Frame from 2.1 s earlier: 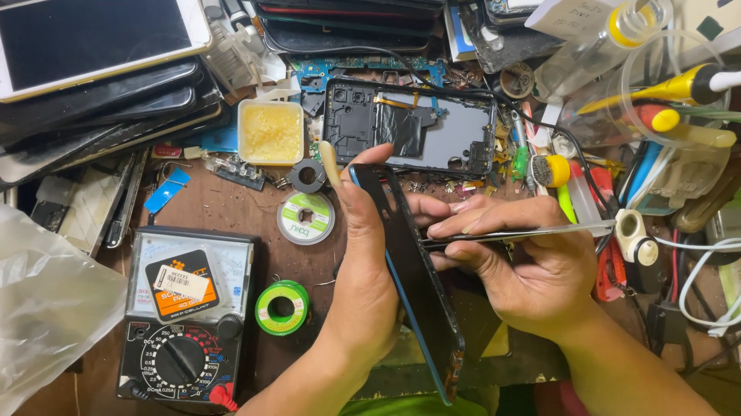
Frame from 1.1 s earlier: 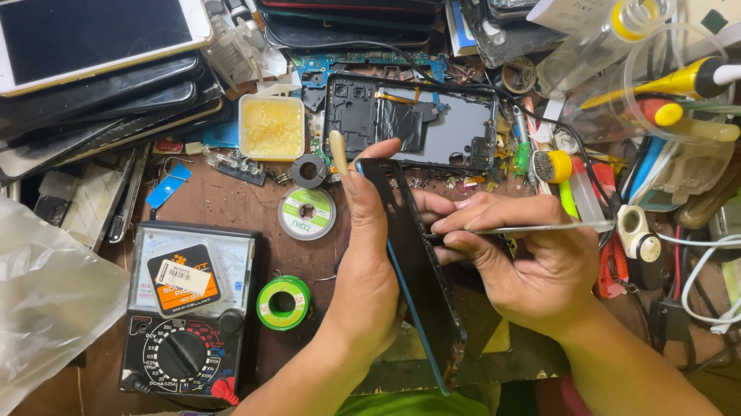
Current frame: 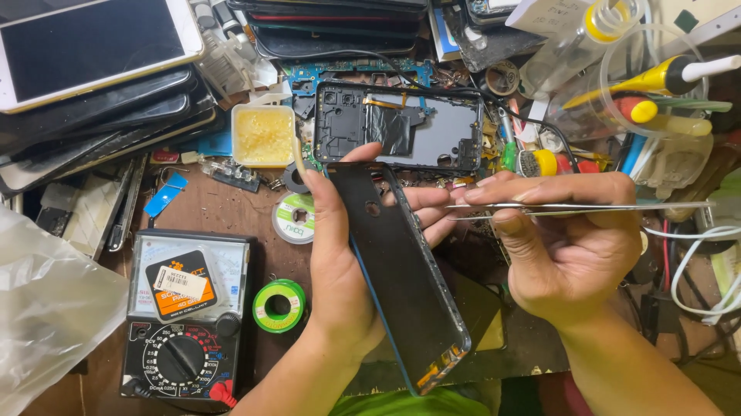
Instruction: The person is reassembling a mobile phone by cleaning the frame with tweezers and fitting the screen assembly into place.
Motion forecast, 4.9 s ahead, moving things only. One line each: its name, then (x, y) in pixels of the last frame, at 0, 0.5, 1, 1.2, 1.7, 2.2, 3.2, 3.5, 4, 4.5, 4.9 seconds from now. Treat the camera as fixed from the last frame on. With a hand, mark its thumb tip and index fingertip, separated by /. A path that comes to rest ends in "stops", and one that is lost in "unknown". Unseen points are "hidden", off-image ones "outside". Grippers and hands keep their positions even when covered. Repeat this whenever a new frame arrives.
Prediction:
black and blue phone back cover: (397, 274) (402, 277) (404, 279) (402, 279) (426, 261) (436, 257) stops
silver metal tweezers: (575, 208) (542, 225) (528, 225) (529, 216) (539, 190) (528, 181) (538, 204) (539, 197) stops
left hand: (310, 178)/(379, 147) (309, 182)/(380, 151) (314, 184)/(385, 152) (314, 183)/(385, 152) (334, 198)/(373, 157) (346, 197)/(372, 166) (356, 199)/(373, 172) stops
right hand: (503, 213)/(539, 194) (465, 221)/(458, 224) (457, 218)/(462, 222) (465, 211)/(478, 210) (473, 188)/(494, 189) (471, 185)/(499, 188) (465, 202)/(499, 198) stops

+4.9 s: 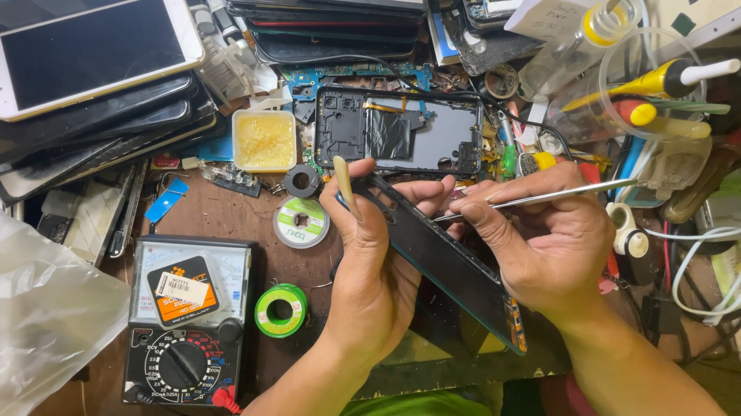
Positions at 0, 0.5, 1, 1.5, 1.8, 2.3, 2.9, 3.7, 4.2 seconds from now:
black and blue phone back cover: (439, 257) (439, 256) (439, 257) (440, 258) (439, 258) (433, 255) (424, 265) (426, 264) (415, 273)
silver metal tweezers: (536, 200) (534, 201) (534, 201) (540, 201) (530, 206) (540, 220) (530, 230) (514, 257) (544, 232)
left hand: (358, 203)/(374, 176) (358, 203)/(374, 175) (355, 202)/(371, 174) (349, 199)/(371, 173) (352, 199)/(374, 173) (367, 207)/(378, 165) (351, 204)/(386, 156) (364, 208)/(385, 157) (333, 191)/(384, 153)
right hand: (468, 205)/(496, 199) (465, 205)/(496, 197) (467, 204)/(496, 198) (471, 205)/(499, 199) (464, 214)/(487, 206) (470, 225)/(496, 208) (463, 231)/(482, 224) (448, 248)/(458, 239) (471, 225)/(482, 226)

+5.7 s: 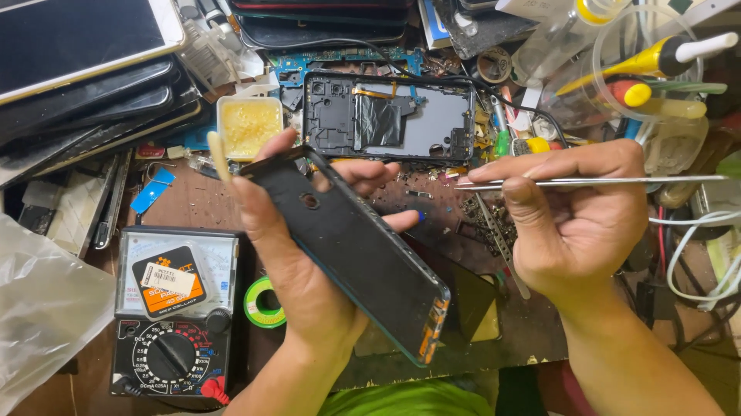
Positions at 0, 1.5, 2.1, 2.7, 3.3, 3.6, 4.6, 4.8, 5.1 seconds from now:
black and blue phone back cover: (350, 252) (341, 243) (343, 249) (343, 250) (343, 252) (379, 250) (396, 247) stops
silver metal tweezers: (593, 181) (532, 175) (530, 173) (531, 169) (539, 166) (530, 195) (486, 203) stops
left hand: (242, 195)/(293, 133) (259, 189)/(293, 145) (259, 191)/(297, 147) (262, 191)/(299, 148) (265, 194)/(299, 148) (294, 209)/(323, 159) (314, 214)/(331, 170) stops
right hand: (510, 177)/(545, 168) (484, 174)/(488, 169) (482, 178)/(487, 170) (480, 173)/(481, 168) (490, 166)/(486, 167) (472, 200)/(488, 193) (435, 208)/(434, 203) stops

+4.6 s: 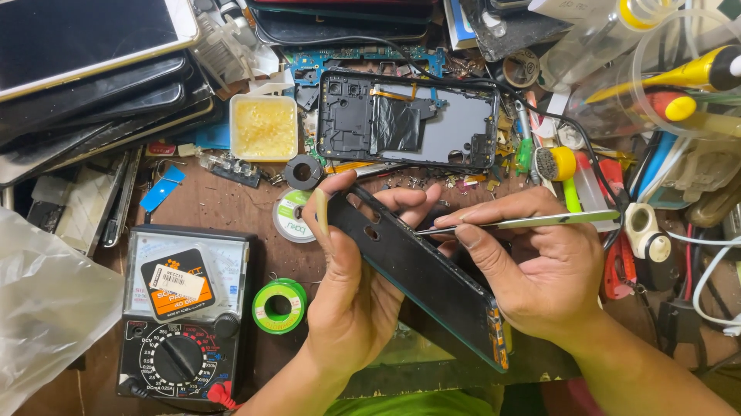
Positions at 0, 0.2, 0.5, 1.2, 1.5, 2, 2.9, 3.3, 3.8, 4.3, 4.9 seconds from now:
right hand: (462, 226)/(461, 220) (462, 228)/(462, 222) (463, 231)/(465, 222) (461, 228)/(465, 225) (459, 228)/(463, 225) (460, 222)/(463, 216) (460, 225)/(460, 220) (465, 226)/(465, 218) (468, 222)/(483, 212) (464, 225)/(470, 215) (467, 223)/(475, 214)

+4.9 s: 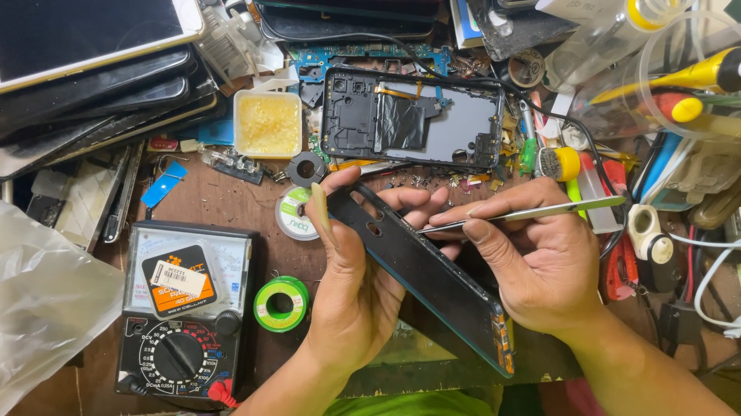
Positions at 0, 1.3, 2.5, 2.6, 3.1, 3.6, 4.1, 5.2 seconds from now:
black and blue phone back cover: (425, 270) (423, 271) (380, 299) (386, 299) (408, 298) (422, 291) (422, 290) (409, 292)
silver metal tweezers: (521, 215) (525, 213) (552, 271) (550, 271) (547, 269) (541, 268) (537, 267) (536, 233)
left hand: (339, 228)/(357, 178) (333, 229)/(357, 178) (295, 212)/(365, 163) (304, 221)/(365, 162) (333, 239)/(372, 171) (354, 248)/(373, 175) (358, 250)/(373, 176) (323, 223)/(364, 170)
right hand: (471, 223)/(480, 214) (474, 219)/(480, 213) (489, 268)/(486, 270) (488, 268)/(482, 270) (492, 265)/(487, 264) (483, 260)/(478, 260) (480, 259)/(486, 252) (480, 242)/(472, 234)

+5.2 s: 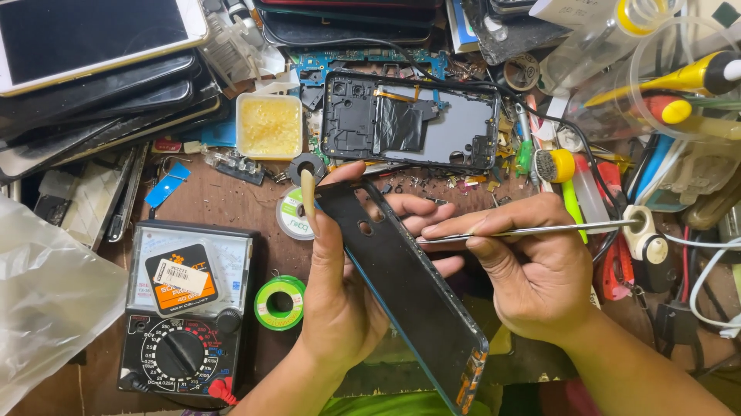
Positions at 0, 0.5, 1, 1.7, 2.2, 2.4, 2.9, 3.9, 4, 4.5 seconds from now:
black and blue phone back cover: (405, 289) (379, 298) (384, 308) (370, 301) (371, 310) (372, 305) (403, 295) (423, 285) stops
silver metal tweezers: (528, 231) (561, 232) (605, 243) (592, 259) (643, 268) (639, 266) (591, 266) (534, 242) (533, 242) (529, 239)
left hand: (321, 221)/(362, 171) (290, 213)/(360, 166) (317, 243)/(378, 176) (282, 228)/(344, 170) (286, 221)/(362, 175) (286, 217)/(355, 177) (319, 232)/(360, 168) (364, 246)/(374, 177) (364, 246)/(374, 177) (358, 223)/(376, 177)
right hand: (474, 240)/(467, 233) (509, 238)/(514, 224) (543, 249)/(556, 232) (540, 255)/(559, 242) (586, 261)/(616, 238) (584, 258)/(610, 238) (522, 263)/(519, 255) (476, 248)/(470, 240) (476, 249)/(470, 242) (474, 247)/(461, 245)

